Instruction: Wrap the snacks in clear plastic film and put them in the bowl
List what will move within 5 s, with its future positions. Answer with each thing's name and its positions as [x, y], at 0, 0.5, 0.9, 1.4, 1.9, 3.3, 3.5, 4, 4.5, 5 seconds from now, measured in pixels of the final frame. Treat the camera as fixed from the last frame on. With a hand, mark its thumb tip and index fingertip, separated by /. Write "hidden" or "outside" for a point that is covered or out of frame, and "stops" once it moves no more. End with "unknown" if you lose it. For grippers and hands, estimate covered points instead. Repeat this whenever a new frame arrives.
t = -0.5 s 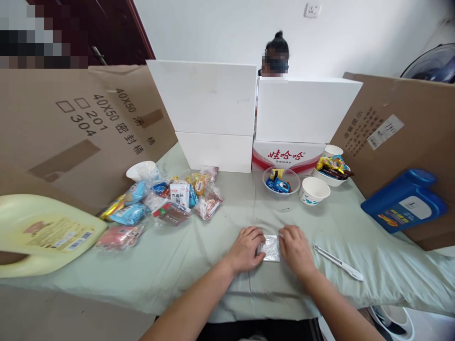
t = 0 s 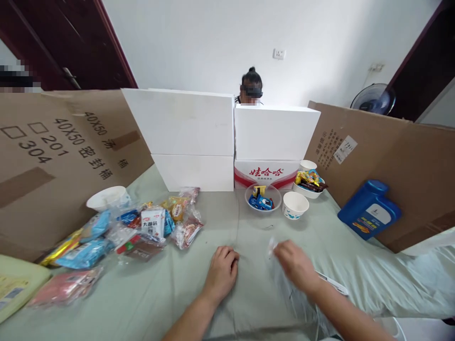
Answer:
brown snack packet: [187, 232] [187, 232] [187, 232] [188, 226] [250, 273] [245, 277] stops
clear plastic film sheet: [188, 230] [188, 230] [188, 230] [190, 223] [250, 270] [230, 278] [239, 276] [244, 275] [242, 299] [240, 307]
left hand: [233, 261]/[239, 261] [235, 262]/[240, 261] [215, 257]/[216, 247] [208, 214]/[198, 211] [238, 270]/[245, 251] [193, 277]/[193, 266] [220, 288]/[231, 284] [224, 273]/[231, 265] outside [225, 280]/[232, 267]
right hand: [281, 253]/[273, 255] [287, 203]/[288, 198] [293, 235]/[291, 233] [306, 279]/[306, 270] [310, 277]/[308, 271] [264, 268]/[262, 254] [271, 264]/[264, 260] [265, 275]/[257, 264] [280, 264]/[274, 260] [259, 273]/[251, 275]

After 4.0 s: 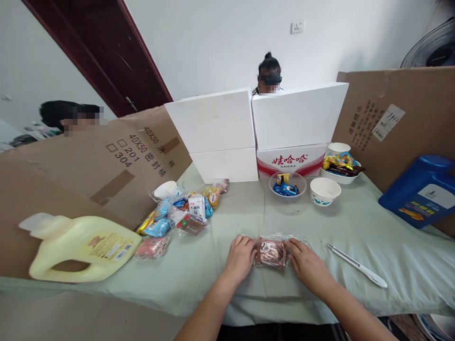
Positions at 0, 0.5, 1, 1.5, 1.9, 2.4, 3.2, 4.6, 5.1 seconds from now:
brown snack packet: [271, 253] [270, 253] [269, 253] [267, 260] [280, 188] [286, 179] stops
clear plastic film sheet: [271, 250] [269, 266] [268, 274] [275, 280] [281, 263] [272, 276] [271, 267] [270, 265] [271, 255]
left hand: [253, 248]/[259, 243] [257, 323]/[268, 320] [254, 254]/[260, 244] [269, 282]/[263, 239] [268, 284]/[259, 236] [268, 279]/[262, 240] [241, 309]/[246, 309] [245, 255]/[243, 257] [244, 240]/[244, 229]
right hand: [291, 253]/[282, 243] [304, 243]/[298, 239] [284, 249]/[277, 252] [272, 268]/[259, 248] [281, 196]/[279, 183] [264, 258]/[256, 248] [310, 306]/[307, 311] [305, 281]/[297, 282] [296, 244]/[295, 242]

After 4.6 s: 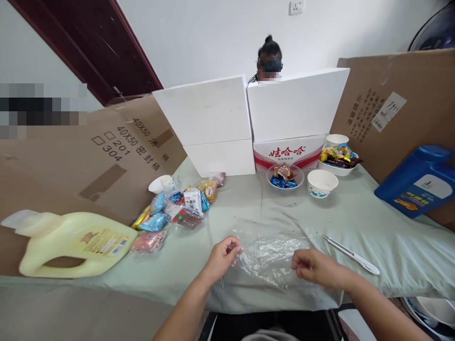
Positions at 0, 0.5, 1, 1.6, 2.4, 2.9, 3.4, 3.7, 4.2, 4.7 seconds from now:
clear plastic film sheet: [267, 256] [267, 247] [276, 251] [268, 250] [274, 256] [270, 245] [268, 243] [268, 246] [276, 259] [287, 273]
left hand: [241, 247]/[240, 249] [241, 233]/[241, 221] [277, 267]/[279, 239] [260, 262]/[257, 233] [237, 277]/[241, 282] [238, 238]/[241, 240] [236, 236]/[240, 230] [271, 260]/[265, 235] [263, 251]/[262, 244] [285, 273]/[286, 267]
right hand: [301, 271]/[293, 271] [293, 235]/[291, 234] [299, 234]/[296, 229] [277, 260]/[277, 236] [317, 281]/[308, 279] [304, 239]/[301, 240] [295, 238]/[295, 231] [269, 268]/[267, 238] [311, 292]/[303, 270] [304, 313]/[299, 320]

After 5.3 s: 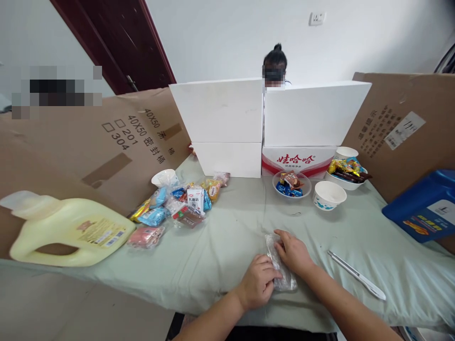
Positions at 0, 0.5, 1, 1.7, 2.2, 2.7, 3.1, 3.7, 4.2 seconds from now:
clear plastic film sheet: [280, 265] [280, 268] [280, 259] [279, 268] [276, 266] [279, 270] [279, 268] [272, 252] [280, 251]
left hand: [271, 281]/[284, 279] [278, 268]/[279, 268] [272, 256]/[279, 256] [275, 261]/[283, 252] [278, 268]/[283, 246] [279, 277]/[284, 255] [280, 290]/[284, 255] [264, 254]/[274, 233] [272, 258]/[275, 244]
right hand: [278, 243]/[274, 232] [278, 243]/[273, 235] [277, 295]/[272, 285] [285, 301]/[279, 303] [280, 276]/[276, 283] [286, 302]/[279, 306] [285, 293]/[279, 297] [278, 242]/[276, 244] [294, 232]/[293, 233]

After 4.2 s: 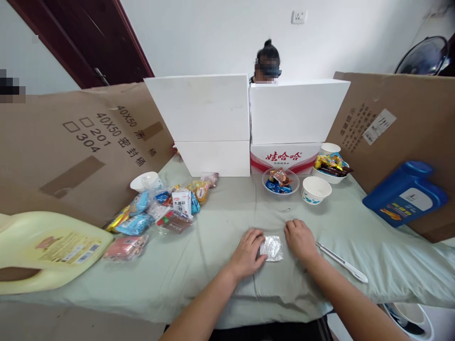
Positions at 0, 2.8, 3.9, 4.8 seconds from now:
dark snack packet with red edge: [174, 222] [217, 233] [267, 261] [271, 244]
clear plastic film sheet: [176, 224] [219, 231] [267, 259] [268, 247]
left hand: [264, 256]/[267, 242] [213, 239]/[219, 230] [260, 275]/[262, 263] [229, 260]/[230, 256]
right hand: [284, 228]/[284, 229] [328, 267]/[321, 254] [297, 272]/[277, 264] [306, 262]/[301, 255]

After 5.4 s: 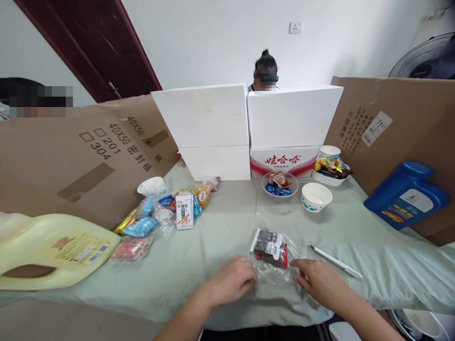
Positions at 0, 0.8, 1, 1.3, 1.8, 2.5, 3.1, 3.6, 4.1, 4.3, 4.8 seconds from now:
dark snack packet with red edge: [270, 248] [264, 227] [257, 184] [281, 188] stops
clear plastic film sheet: [274, 266] [265, 265] [265, 261] [268, 260] [269, 266] [270, 267] [268, 256] [266, 259] [268, 258] stops
left hand: [252, 282]/[255, 286] [262, 227]/[266, 220] [256, 188]/[257, 183] [280, 187]/[285, 185] [263, 263]/[269, 243] [234, 286]/[236, 291] [235, 246]/[237, 240] [233, 240]/[234, 242] [235, 240]/[235, 238] [259, 256]/[260, 258] [271, 275]/[277, 250]
right hand: [298, 272]/[291, 266] [291, 250]/[286, 249] [290, 251]/[285, 250] [291, 251]/[286, 251] [282, 260]/[279, 241] [307, 291]/[304, 296] [302, 246]/[298, 243] [302, 243]/[301, 250] [304, 249]/[305, 255] [304, 250]/[305, 255] [278, 262]/[274, 249]

